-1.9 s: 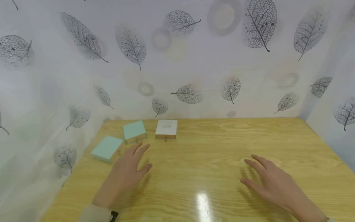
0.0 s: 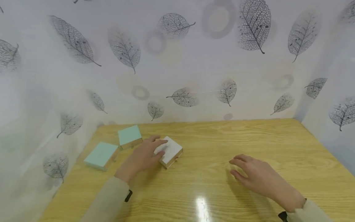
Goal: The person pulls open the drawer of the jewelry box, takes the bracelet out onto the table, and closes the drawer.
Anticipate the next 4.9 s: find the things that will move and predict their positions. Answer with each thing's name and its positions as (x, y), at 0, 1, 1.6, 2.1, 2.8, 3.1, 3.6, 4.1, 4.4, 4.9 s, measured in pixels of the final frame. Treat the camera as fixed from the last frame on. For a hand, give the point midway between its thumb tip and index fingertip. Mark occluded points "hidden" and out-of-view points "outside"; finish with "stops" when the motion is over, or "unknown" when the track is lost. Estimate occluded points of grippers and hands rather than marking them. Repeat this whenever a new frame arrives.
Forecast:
white jewelry box sleeve: (169, 152) (173, 165) (173, 166) (175, 165) (179, 166) stops
black-lined jewelry box drawer: (175, 158) hidden hidden hidden hidden hidden hidden (191, 166) stops
left hand: (165, 149) (171, 169) (172, 172) (175, 172) (180, 172) stops
right hand: (230, 168) (223, 170) (205, 168) (191, 163) (191, 164) (191, 163) (191, 164) (193, 164) (194, 164) (196, 163)

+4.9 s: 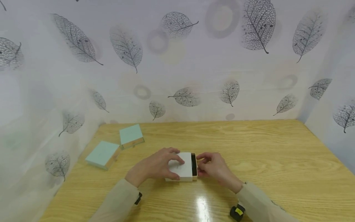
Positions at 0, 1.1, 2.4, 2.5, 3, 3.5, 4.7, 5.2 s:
black-lined jewelry box drawer: (194, 166) (197, 166) (199, 166) (199, 166) (200, 166) stops
right hand: (198, 163) (202, 163) (206, 163) (207, 163) (209, 163) (212, 163) stops

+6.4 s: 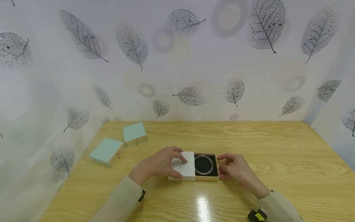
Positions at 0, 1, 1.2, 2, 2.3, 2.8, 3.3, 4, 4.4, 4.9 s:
translucent bangle bracelet: (204, 165) (204, 165) (204, 165) (204, 165) (209, 165) (209, 165) (211, 163) (214, 162) stops
right hand: (219, 164) (222, 164) (224, 164) (216, 162) (216, 163) (215, 162) (217, 158) (218, 156) stops

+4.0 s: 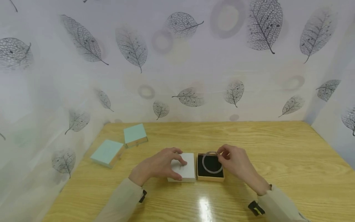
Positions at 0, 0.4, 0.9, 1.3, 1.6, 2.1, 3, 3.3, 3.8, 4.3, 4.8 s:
translucent bangle bracelet: (212, 162) (213, 162) (214, 161) (218, 156) (222, 150) (221, 146) (212, 137) (207, 133) (198, 130) stops
right hand: (218, 157) (219, 156) (220, 156) (226, 151) (230, 147) (229, 143) (218, 133) (214, 131) (205, 129) (205, 130) (217, 153)

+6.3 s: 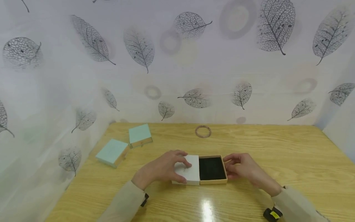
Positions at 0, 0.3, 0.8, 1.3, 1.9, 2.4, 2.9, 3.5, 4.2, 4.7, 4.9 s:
black-lined jewelry box drawer: (212, 170) (212, 169) (211, 170) (210, 170) (210, 170) (209, 170) (208, 170) (206, 170) stops
right hand: (225, 165) (224, 165) (223, 166) (223, 166) (222, 166) (219, 167) (216, 167) (214, 167) (211, 167) stops

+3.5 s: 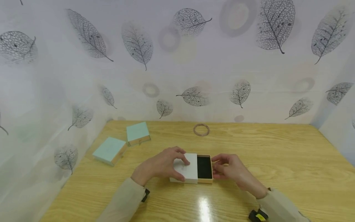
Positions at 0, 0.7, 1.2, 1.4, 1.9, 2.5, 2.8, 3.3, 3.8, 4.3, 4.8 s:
right hand: (212, 165) (209, 165) (208, 166) (207, 166) (206, 166) (206, 166) (205, 166) (204, 166) stops

